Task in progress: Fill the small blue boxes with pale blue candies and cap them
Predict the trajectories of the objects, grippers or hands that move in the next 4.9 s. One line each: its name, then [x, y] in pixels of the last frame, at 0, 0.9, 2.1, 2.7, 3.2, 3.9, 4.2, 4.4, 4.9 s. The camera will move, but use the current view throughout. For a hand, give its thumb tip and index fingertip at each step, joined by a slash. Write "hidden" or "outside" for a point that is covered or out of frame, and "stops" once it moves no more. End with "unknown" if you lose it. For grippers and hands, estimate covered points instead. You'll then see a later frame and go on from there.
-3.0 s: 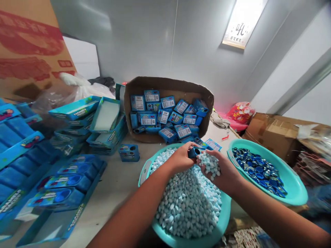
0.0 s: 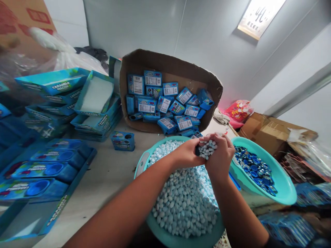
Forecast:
small blue candy box: [199, 149] [198, 150] [200, 151] [197, 149] [197, 148] [109, 159] [117, 146] stops
left hand: [207, 162]/[211, 152] [202, 160]/[206, 153] [199, 155]/[202, 145] [201, 156]/[205, 145] [198, 150]/[199, 139] [116, 153]/[108, 155] [128, 150]/[117, 149] [125, 155]/[115, 144] [160, 127]/[172, 121]
right hand: [214, 135]/[210, 140] [208, 138]/[206, 136] [214, 145]/[213, 140] [205, 149]/[207, 137] [214, 142]/[211, 138] [185, 162]/[180, 157] [185, 163]/[181, 158] [185, 164]/[182, 158] [178, 184]/[176, 159]

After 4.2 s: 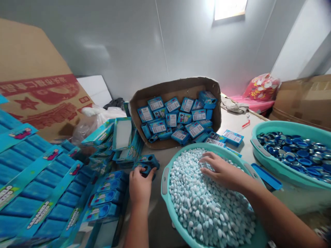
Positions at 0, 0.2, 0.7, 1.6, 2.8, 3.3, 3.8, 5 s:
small blue candy box: [180, 136] [180, 136] [180, 136] [181, 144] [194, 152] [195, 152] [189, 152] [201, 161]
handful of pale blue candies: hidden hidden hidden hidden hidden hidden [212, 164] [225, 144]
left hand: [153, 169]/[145, 170] [152, 173]/[143, 166] [173, 141]/[182, 131] [180, 148]/[173, 139] [200, 156]/[195, 153] [198, 156]/[194, 149] [195, 157]/[183, 143] [203, 172]/[201, 158]
right hand: [201, 168]/[198, 165] [202, 169]/[199, 164] [196, 191]/[190, 167] [199, 172]/[195, 150] [202, 155]/[195, 166] [202, 154]/[192, 166] [208, 147]/[207, 152] [231, 130]/[227, 132]

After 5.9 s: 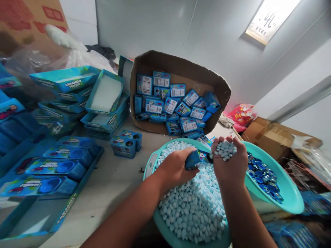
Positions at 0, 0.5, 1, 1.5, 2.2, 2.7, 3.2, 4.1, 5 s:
small blue candy box: [197, 159] [196, 158] [197, 159] [198, 159] [194, 158] [192, 156] [190, 154] [194, 157] [195, 158]
handful of pale blue candies: hidden hidden hidden hidden hidden hidden [197, 170] [219, 145] [213, 150]
left hand: [197, 171]/[198, 158] [197, 170]/[198, 157] [197, 171]/[199, 158] [197, 170]/[197, 157] [195, 165]/[191, 151] [194, 163]/[190, 151] [194, 161]/[188, 152] [194, 166]/[192, 150] [196, 168]/[196, 154]

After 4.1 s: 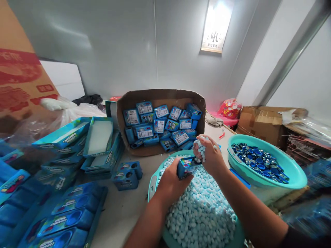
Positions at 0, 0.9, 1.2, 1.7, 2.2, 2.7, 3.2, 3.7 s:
small blue candy box: [188, 167] [188, 167] [188, 167] [186, 167] [188, 167] [187, 167] [185, 164] [107, 193]
handful of pale blue candies: [201, 149] [198, 156] [196, 158] hidden hidden hidden hidden hidden
left hand: [190, 175]/[185, 160] [191, 176]/[189, 163] [191, 176]/[189, 164] [191, 176]/[187, 163] [192, 176]/[186, 162] [192, 175]/[186, 163] [189, 172]/[182, 159] [119, 189]/[99, 190]
right hand: [199, 138]/[197, 139] [197, 144]/[195, 147] [196, 148]/[193, 150] [192, 160]/[186, 155] [201, 168]/[200, 160] [198, 171]/[197, 163] [208, 158]/[201, 154] [198, 164]/[191, 166]

